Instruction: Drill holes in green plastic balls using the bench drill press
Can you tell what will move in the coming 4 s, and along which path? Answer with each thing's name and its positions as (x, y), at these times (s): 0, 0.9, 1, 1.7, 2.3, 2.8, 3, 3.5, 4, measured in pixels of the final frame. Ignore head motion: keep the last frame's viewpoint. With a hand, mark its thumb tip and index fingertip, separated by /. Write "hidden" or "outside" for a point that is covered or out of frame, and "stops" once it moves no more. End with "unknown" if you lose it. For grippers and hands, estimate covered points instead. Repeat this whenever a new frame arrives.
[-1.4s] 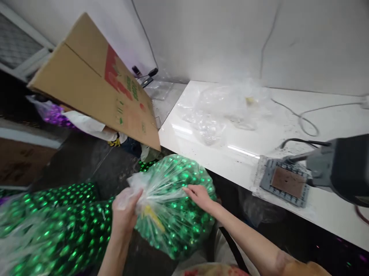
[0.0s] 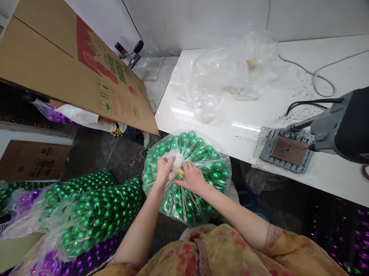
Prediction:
yellow tie strip: (180, 172) (191, 189) (191, 188) (195, 197) (180, 188) (201, 172) (203, 169) (202, 166) (203, 162)
left hand: (176, 155)/(174, 157) (182, 157)/(179, 158) (182, 155)/(179, 158) (184, 174)/(174, 160) (187, 161)/(179, 165) (192, 166)/(185, 159) (194, 166)/(191, 163) (191, 162)/(187, 163) (189, 161)/(185, 163)
right hand: (173, 177)/(181, 169) (193, 212)/(203, 222) (199, 203)/(201, 214) (191, 169)/(192, 177) (187, 168)/(185, 170) (202, 163)/(198, 169) (201, 160)/(198, 165) (194, 172)/(195, 179) (190, 171)/(188, 171)

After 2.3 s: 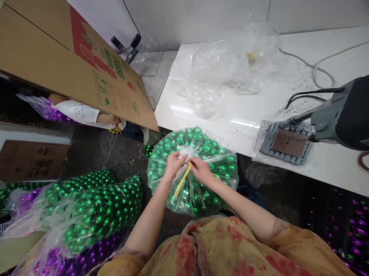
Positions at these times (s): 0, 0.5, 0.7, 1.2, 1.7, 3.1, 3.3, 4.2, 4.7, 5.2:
yellow tie strip: (183, 180) (204, 164) (205, 161) (205, 159) (206, 155) (205, 158) (205, 158) (199, 147) (194, 145) (195, 147)
left hand: (189, 154)/(180, 158) (194, 160)/(187, 153) (196, 159)/(192, 157) (193, 156)/(188, 157) (190, 155)/(186, 157) (191, 154)/(185, 159) (191, 154)/(184, 159) unknown
right hand: (188, 161)/(187, 163) (204, 155)/(200, 162) (203, 152)/(200, 158) (196, 165)/(197, 172) (191, 164)/(190, 164) (196, 157)/(197, 166) (195, 158)/(196, 167) (193, 152)/(194, 159) (191, 147)/(190, 152) (189, 160)/(187, 162)

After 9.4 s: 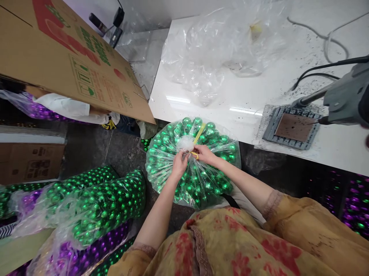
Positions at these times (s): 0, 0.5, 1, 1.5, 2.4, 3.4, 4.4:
yellow tie strip: (196, 141) (197, 142) (199, 142) (194, 142) (195, 144) (198, 148) (198, 147)
left hand: (189, 154)/(189, 151) (190, 154)/(192, 151) (191, 154)/(192, 149) (190, 145)/(188, 149) (191, 146)/(190, 145) (187, 146)/(186, 146) (187, 146)/(187, 145)
right hand: (192, 154)/(193, 154) (192, 154)/(193, 154) (191, 153)/(193, 153) (193, 154)/(192, 153) (194, 162)/(197, 173) (193, 154)/(193, 157) (190, 155)/(188, 157)

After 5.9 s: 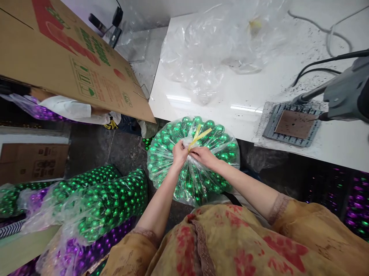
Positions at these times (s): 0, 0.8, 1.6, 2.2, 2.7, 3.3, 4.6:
yellow tie strip: (196, 140) (190, 140) (196, 142) (193, 147) (193, 149) (194, 151) (193, 156)
left hand: (190, 146)/(188, 143) (188, 147)/(187, 145) (190, 147)/(189, 145) (184, 145)/(182, 147) (186, 145)/(183, 145) (189, 146)/(186, 146) (191, 157)/(191, 148)
right hand: (190, 153)/(188, 155) (190, 153)/(188, 154) (190, 155)/(189, 157) (192, 150)/(191, 152) (193, 156)/(191, 155) (190, 156)/(189, 158) (191, 158)/(197, 163)

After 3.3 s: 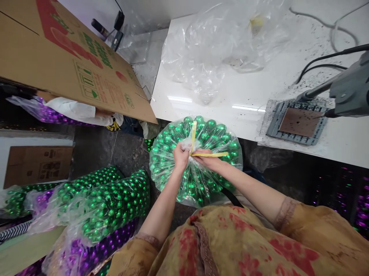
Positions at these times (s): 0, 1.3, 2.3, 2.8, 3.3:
left hand: (191, 145)/(188, 145) (193, 157)/(193, 148) stops
right hand: (192, 155)/(191, 157) (193, 157)/(199, 163) (195, 155)/(193, 155) (195, 156)/(194, 157) (196, 155)/(198, 157)

